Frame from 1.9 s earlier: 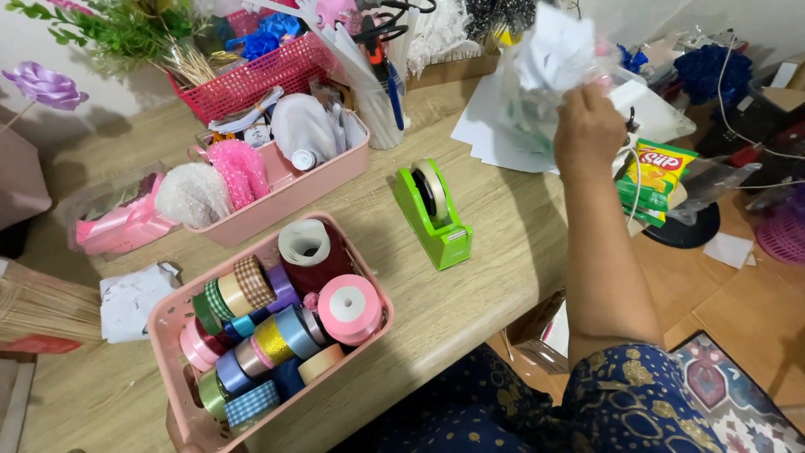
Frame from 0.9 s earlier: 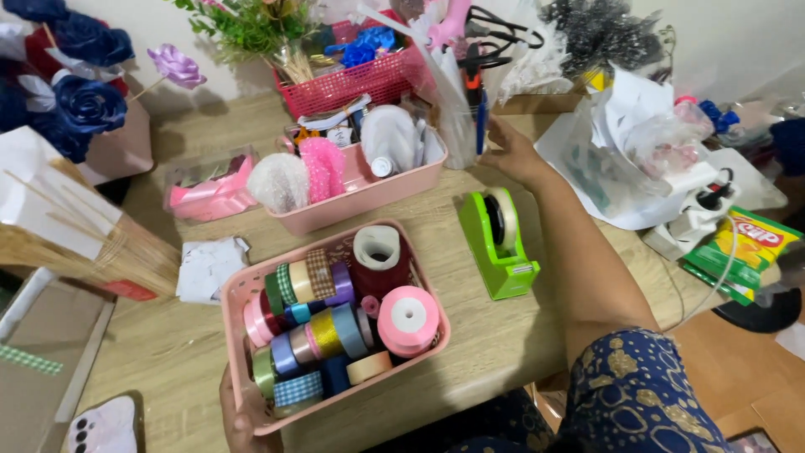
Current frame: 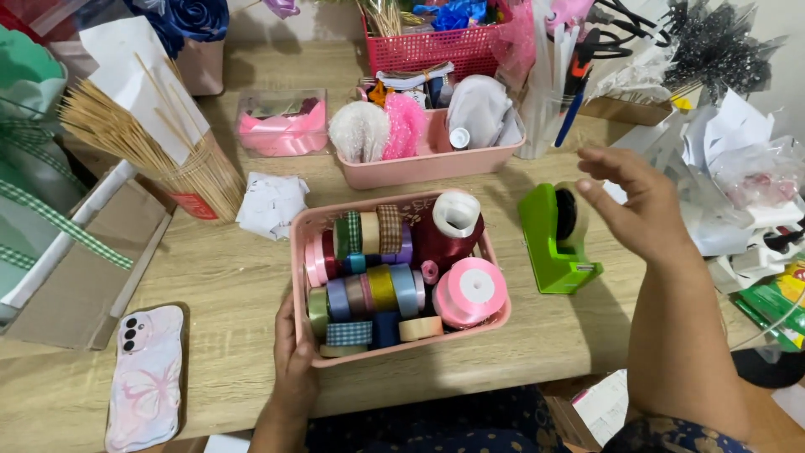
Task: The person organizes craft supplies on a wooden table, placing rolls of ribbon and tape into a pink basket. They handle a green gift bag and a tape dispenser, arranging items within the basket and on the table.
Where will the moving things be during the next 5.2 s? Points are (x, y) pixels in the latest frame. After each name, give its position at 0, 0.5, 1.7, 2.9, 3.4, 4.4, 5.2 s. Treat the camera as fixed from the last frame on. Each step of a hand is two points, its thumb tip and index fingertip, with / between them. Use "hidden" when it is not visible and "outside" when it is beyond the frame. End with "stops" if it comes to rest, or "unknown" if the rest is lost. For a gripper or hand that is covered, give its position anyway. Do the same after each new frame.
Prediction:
long pink tray of tulle: (430, 143) (426, 145) (441, 180) (391, 160) stops
right hand: (582, 187)/(584, 156) (490, 166)/(480, 151) (503, 199)/(507, 196) (524, 160)/(528, 151) (547, 263)/(546, 241) (497, 153)/(491, 125) (489, 154)/(480, 126)

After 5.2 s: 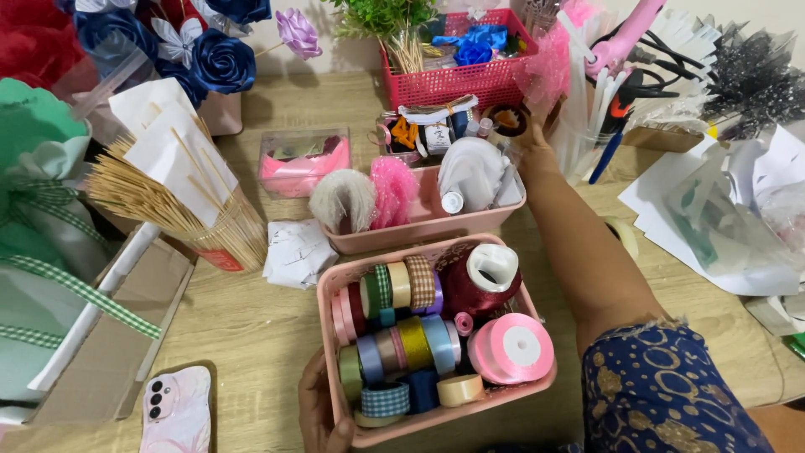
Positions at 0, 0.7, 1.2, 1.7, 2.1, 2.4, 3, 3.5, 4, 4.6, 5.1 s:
left hand: (346, 417)/(327, 349) (349, 418)/(329, 350) (353, 419)/(330, 354) (371, 451)/(320, 377) (420, 387)/(401, 342) (410, 327)/(434, 274) (417, 306)/(446, 266) (447, 322)/(449, 263) (474, 393)/(467, 331) (473, 438)/(446, 347) (471, 429)/(452, 346)
right hand: (516, 184)/(505, 155) (531, 140)/(525, 139) (547, 140)/(545, 140) (542, 401)/(553, 309) (523, 408)/(525, 336) (574, 390)/(593, 331) (572, 380)/(577, 329) (586, 395)/(589, 333) (587, 412)/(607, 347) (518, 439)/(521, 345) (575, 443)/(554, 331)

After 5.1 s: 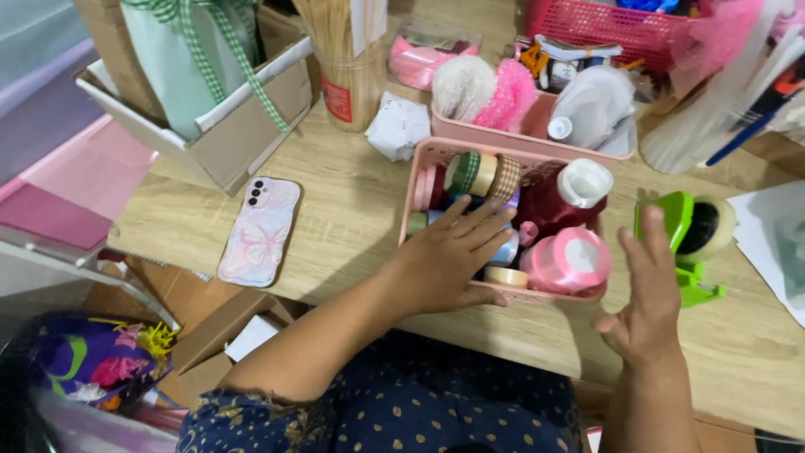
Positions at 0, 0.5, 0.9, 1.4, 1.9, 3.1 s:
green tape dispenser: (686, 245) (686, 245) (686, 245) (689, 250) (752, 286) (744, 293)
clear cup of glue sticks and tools: (699, 126) (699, 126) (699, 126) (699, 126) (699, 126) (723, 127)
left hand: (503, 304)/(515, 232) (441, 144)/(448, 90) (424, 148)/(427, 88) (420, 150)/(424, 101) (427, 155)/(431, 106) (429, 138)/(438, 102)
right hand: (605, 325)/(626, 232) (659, 195)/(624, 146) (697, 217)/(701, 169) (668, 277)/(742, 268) (731, 308)/outside (698, 124)/(777, 135)

